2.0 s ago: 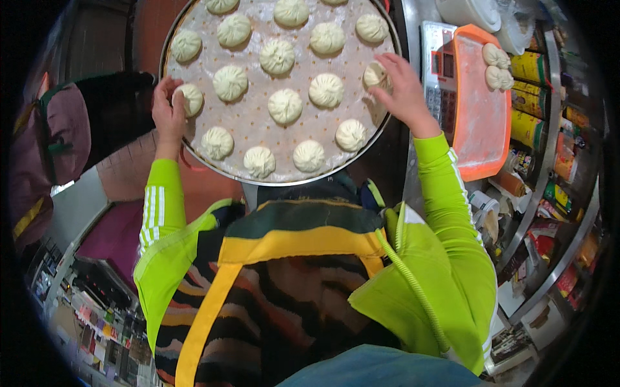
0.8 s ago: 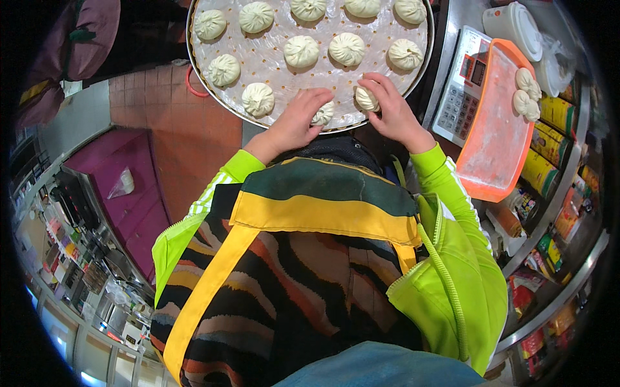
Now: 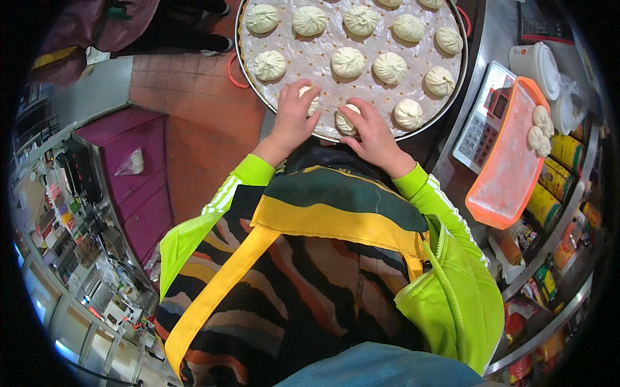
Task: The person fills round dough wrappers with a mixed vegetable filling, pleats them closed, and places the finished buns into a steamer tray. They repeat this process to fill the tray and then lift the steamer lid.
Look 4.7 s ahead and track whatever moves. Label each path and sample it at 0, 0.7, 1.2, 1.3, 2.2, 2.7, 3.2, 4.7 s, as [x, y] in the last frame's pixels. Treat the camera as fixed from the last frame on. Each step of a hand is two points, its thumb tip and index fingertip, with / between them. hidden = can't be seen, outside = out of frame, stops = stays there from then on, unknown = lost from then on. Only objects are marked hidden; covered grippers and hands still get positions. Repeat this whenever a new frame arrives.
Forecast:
left hand: [318, 113]/[319, 89] [279, 72]/[276, 47] [288, 32]/outside [294, 25]/outside [299, 21]/outside [305, 22]/outside outside [351, 48]/[365, 19]
right hand: [348, 137]/[343, 108] [344, 116]/[345, 87] [338, 13]/outside [336, 13]/outside outside outside outside [390, 46]/[394, 20]

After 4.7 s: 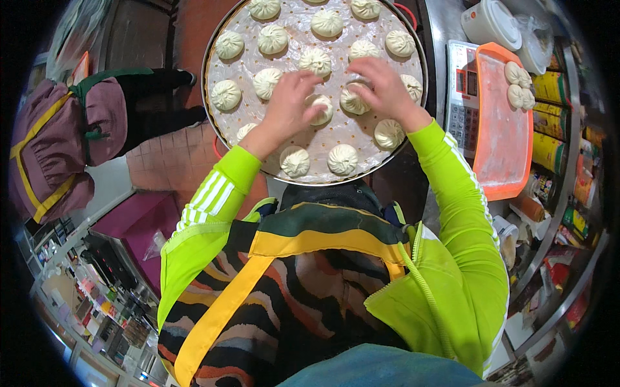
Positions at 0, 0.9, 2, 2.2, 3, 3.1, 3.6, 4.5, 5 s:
pleated white bun: [319, 109] [323, 118] [314, 121] [306, 119] stops
pleated white bun: [363, 52] [363, 52] [363, 52] [363, 52] [363, 66] [354, 59] stops
left hand: [320, 109]/[322, 78] [327, 134]/[335, 119] [285, 102]/[280, 74] [283, 105]/[279, 75] [285, 105]/[271, 74] [281, 90]/[260, 63] [275, 56]/[274, 32] [342, 129]/[359, 102] [337, 108]/[362, 98]
right hand: [354, 92]/[348, 66] [363, 122]/[352, 114] [323, 138]/[305, 119] [315, 110]/[306, 92] [345, 55]/[345, 27] [369, 75]/[373, 48] [380, 243]/[391, 234] [336, 277]/[348, 269] [335, 272]/[345, 263]

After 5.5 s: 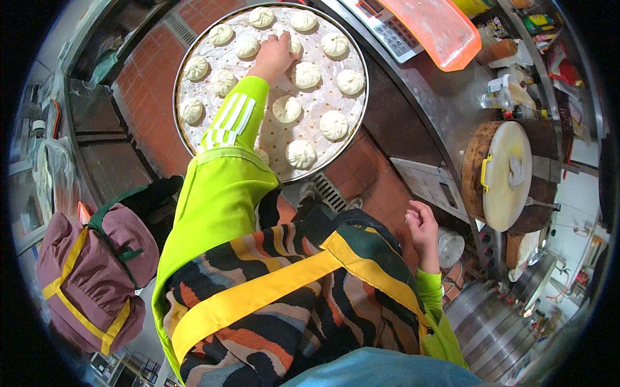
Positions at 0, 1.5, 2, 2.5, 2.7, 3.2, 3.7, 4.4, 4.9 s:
pleated white bun: [317, 153] [317, 153] [317, 153] [317, 153] [264, 167] [273, 192] [283, 220] hidden hidden
left hand: [296, 55]/[287, 33] [285, 25]/[275, 10] [240, 122]/[235, 99] [254, 145]/[244, 122] [270, 173]/[265, 151] [305, 179]/[306, 152] [347, 228]/[355, 211] [434, 320]/[435, 323] [490, 326]/[495, 329]
right hand: [408, 215]/[411, 202] [404, 223]/[407, 214] [393, 227]/[395, 215] [393, 237]/[395, 226] [394, 244]/[396, 233] [395, 258]/[398, 248] [410, 285]/[414, 276] [445, 320]/[452, 311] [454, 347]/[456, 346]

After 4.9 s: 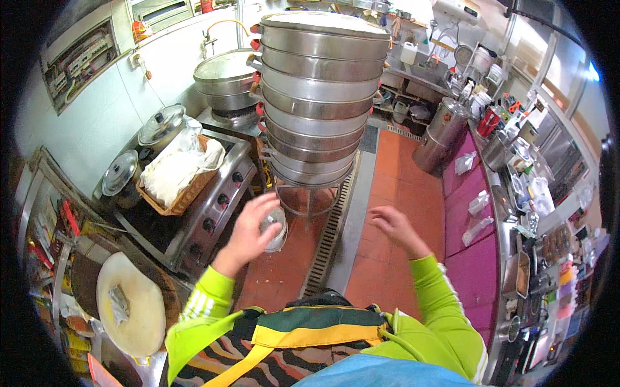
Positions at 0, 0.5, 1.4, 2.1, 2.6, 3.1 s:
round metal steamer tray with liner: [325, 35] [341, 24] [357, 12] outside hidden hidden
left hand: [279, 225]/[277, 201] [285, 21]/[279, 27] [302, 5]/[280, 7] outside outside outside
right hand: [374, 221]/[373, 211] [409, 49]/[405, 55] unknown

